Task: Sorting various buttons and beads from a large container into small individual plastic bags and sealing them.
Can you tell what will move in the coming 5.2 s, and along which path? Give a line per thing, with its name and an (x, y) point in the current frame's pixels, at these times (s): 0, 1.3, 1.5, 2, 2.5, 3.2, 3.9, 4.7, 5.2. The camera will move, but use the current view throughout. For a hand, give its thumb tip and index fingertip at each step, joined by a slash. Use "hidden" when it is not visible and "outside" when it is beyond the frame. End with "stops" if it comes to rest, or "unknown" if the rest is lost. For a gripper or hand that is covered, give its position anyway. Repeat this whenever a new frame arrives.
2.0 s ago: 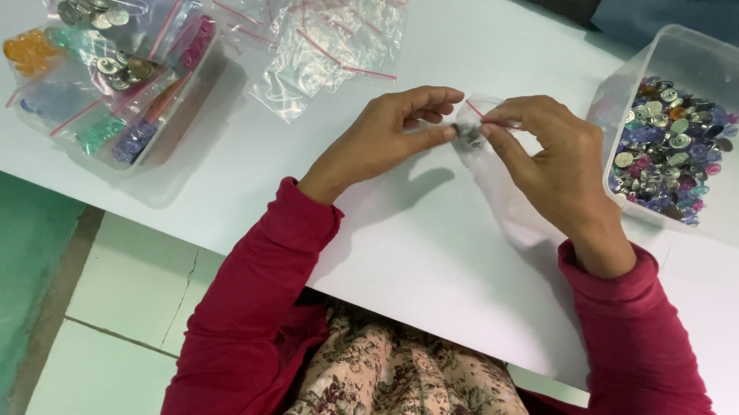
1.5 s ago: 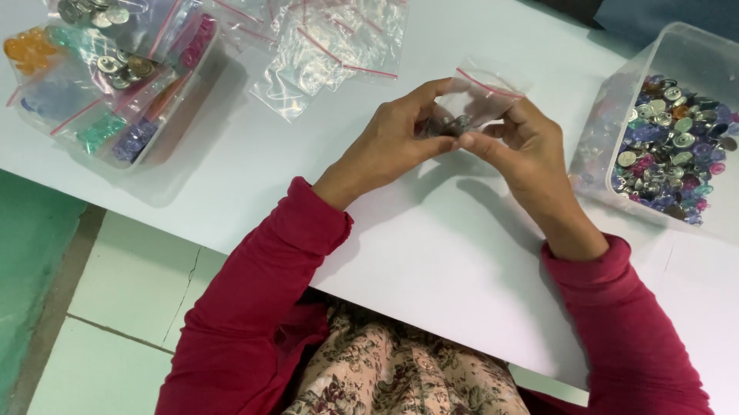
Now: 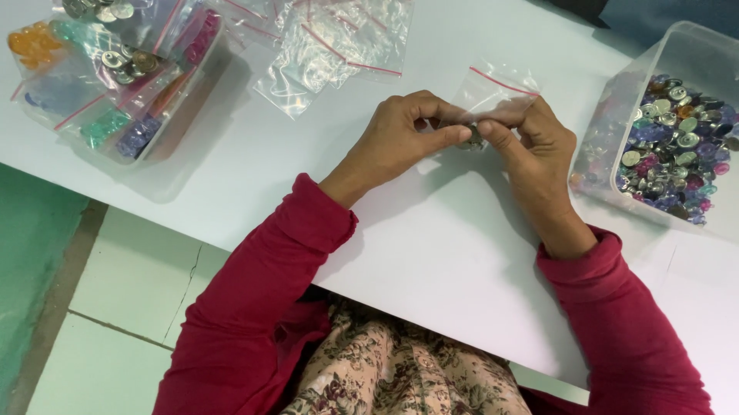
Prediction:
small zip bag of metal buttons: (487, 108) (475, 119) (473, 120) (478, 120) (478, 111) (476, 116) (481, 125) (484, 131) (472, 122)
left hand: (466, 137)/(468, 121) (466, 135)/(461, 135) (463, 142)/(464, 138) (457, 130)/(453, 128) (458, 136)/(448, 131) (463, 141)/(450, 141) (471, 145)/(465, 139) (473, 128)/(466, 133) (460, 113)/(457, 119)
right hand: (479, 121)/(479, 118) (458, 129)/(464, 121) (487, 114)/(483, 116) (474, 122)/(477, 115) (460, 133)/(467, 131) (486, 117)/(484, 113) (494, 114)/(493, 110) (455, 140)/(454, 140) (457, 142)/(458, 135)

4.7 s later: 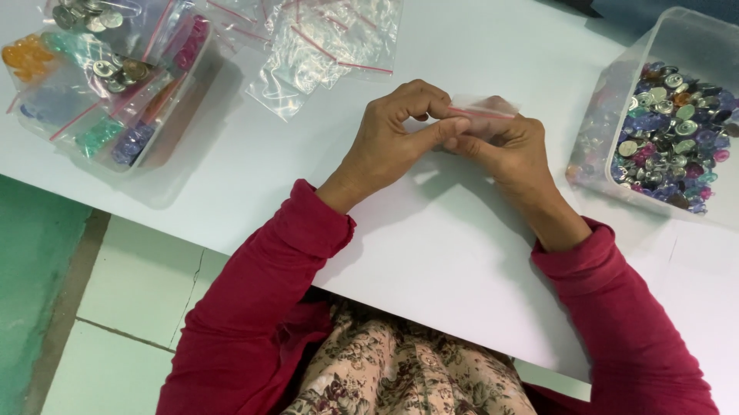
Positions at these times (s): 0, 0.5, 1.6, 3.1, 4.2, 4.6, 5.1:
small zip bag of metal buttons: (475, 127) (463, 117) (466, 111) (479, 128) (469, 122) (451, 108) (254, 134)
left hand: (463, 123)/(457, 129) (450, 109)/(447, 115) (447, 98)/(448, 99) (460, 119)/(454, 125) (442, 99)/(438, 99) (409, 92)/(402, 95) (172, 146)/(164, 156)
right hand: (447, 136)/(446, 136) (450, 138)/(450, 131) (488, 112)/(490, 105) (504, 105)/(509, 108) (431, 148)/(437, 144) (442, 140)/(441, 118) (264, 165)/(252, 102)

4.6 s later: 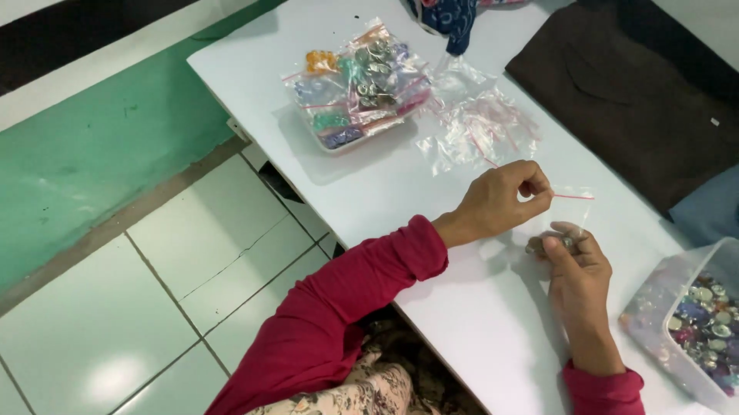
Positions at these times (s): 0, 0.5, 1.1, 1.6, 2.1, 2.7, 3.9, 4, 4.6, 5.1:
small zip bag of metal buttons: (561, 221) (437, 168) (347, 74) (367, 81) stops
left hand: (551, 195)/(541, 194) (400, 149)/(393, 152) (316, 54)/(314, 59) (350, 47)/(327, 16) (697, 270)/outside (660, 285)/(678, 275) (635, 337)/(679, 286) (637, 325)/(679, 280) (638, 337)/(686, 307) (627, 312)/(642, 308)
right hand: (547, 240)/(550, 224) (437, 190)/(459, 150) (369, 91)/(359, 79) (473, 145)/(466, 130) outside (699, 340)/(718, 302) outside/(733, 308) outside/(729, 302) (727, 353)/(688, 316) (703, 389)/(704, 328)

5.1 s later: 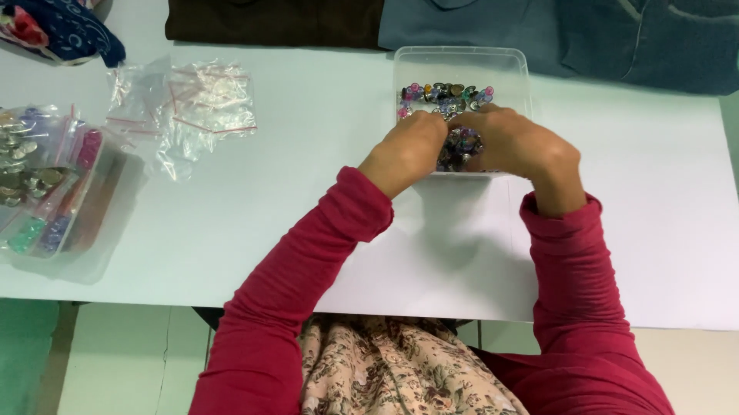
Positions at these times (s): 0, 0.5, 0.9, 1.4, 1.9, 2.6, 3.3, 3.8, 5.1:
left hand: (419, 152)/(429, 139) (425, 115)/(430, 110) (430, 115)/(439, 90) (449, 163)/(463, 132) (440, 132)/(479, 92) (433, 132)/(454, 100) (440, 143)/(465, 130) (441, 151)/(463, 150) (426, 134)/(424, 129)
right hand: (474, 172)/(451, 125) (479, 119)/(464, 104) (469, 110)/(460, 88) (502, 128)/(465, 132) (503, 109)/(485, 109) (479, 141)/(470, 140) (488, 123)/(479, 133) (495, 125)/(458, 130) (458, 130)/(447, 123)

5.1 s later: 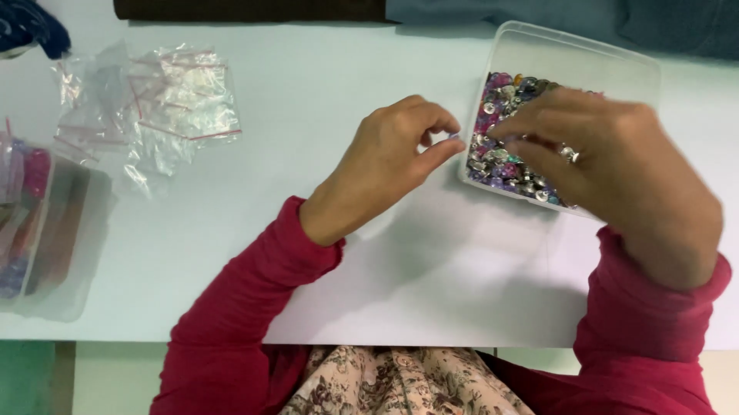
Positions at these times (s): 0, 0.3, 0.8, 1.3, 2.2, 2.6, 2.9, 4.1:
translucent purple button: (455, 137) (433, 150) (405, 167) (383, 181) stops
left hand: (461, 149)/(457, 141) (383, 193)/(384, 183) (428, 161)/(438, 142) (511, 120)/(526, 132) (520, 112)/(570, 107) (521, 129)/(563, 79) (414, 197)/(440, 162) (493, 110)/(503, 128)
right hand: (506, 149)/(491, 139) (402, 197)/(398, 195) (517, 150)/(498, 138) (599, 141)/(613, 147) (590, 119)/(577, 122) (551, 121)/(536, 118) (423, 200)/(419, 189) (594, 95)/(566, 95)

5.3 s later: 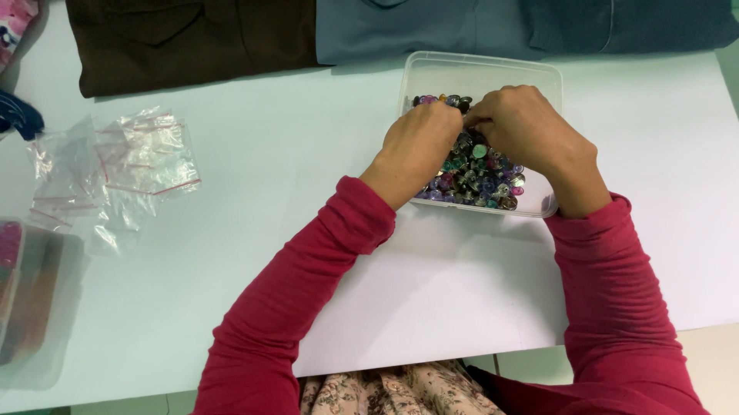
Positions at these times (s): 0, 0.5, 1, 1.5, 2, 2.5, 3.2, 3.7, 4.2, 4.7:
translucent purple button: hidden (436, 135) (352, 235) (340, 205) stops
left hand: (435, 134)/(436, 140) (426, 140)/(442, 130) (337, 244)/(349, 239) (316, 206)/(324, 195) (374, 174)/(385, 164) (464, 162)/(465, 175) (430, 142)/(424, 162) (446, 133)/(459, 140) (456, 126)/(459, 132) (321, 204)/(327, 192)
right hand: (479, 130)/(467, 125) (450, 130)/(432, 131) (361, 234)/(344, 223) (353, 212)/(338, 199) (438, 179)/(417, 159) (541, 152)/(533, 159) (479, 124)/(454, 135) (502, 116)/(480, 99) (498, 93)/(477, 88) (390, 216)/(361, 212)

